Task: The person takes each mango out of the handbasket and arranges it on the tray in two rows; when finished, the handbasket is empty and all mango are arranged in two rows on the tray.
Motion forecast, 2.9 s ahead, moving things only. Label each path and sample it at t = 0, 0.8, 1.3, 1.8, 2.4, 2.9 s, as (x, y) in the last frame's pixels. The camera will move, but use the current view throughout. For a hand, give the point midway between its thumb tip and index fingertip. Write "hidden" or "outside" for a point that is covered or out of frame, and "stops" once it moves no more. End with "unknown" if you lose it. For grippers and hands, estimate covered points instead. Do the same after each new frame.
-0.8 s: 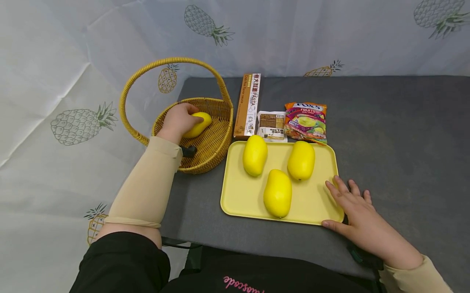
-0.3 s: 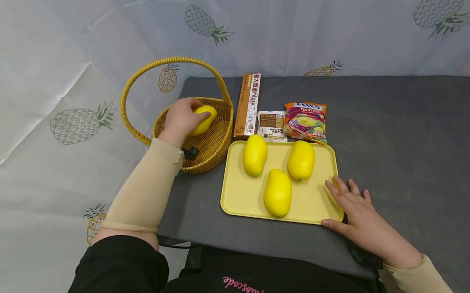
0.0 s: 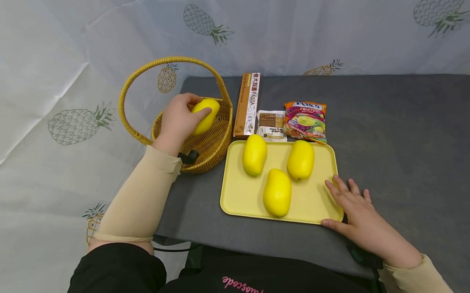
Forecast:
yellow mango: (204, 116) (210, 124) (223, 156) (229, 172) (233, 179) (232, 182)
left hand: (204, 104) (202, 114) (215, 150) (221, 165) (228, 172) (227, 174)

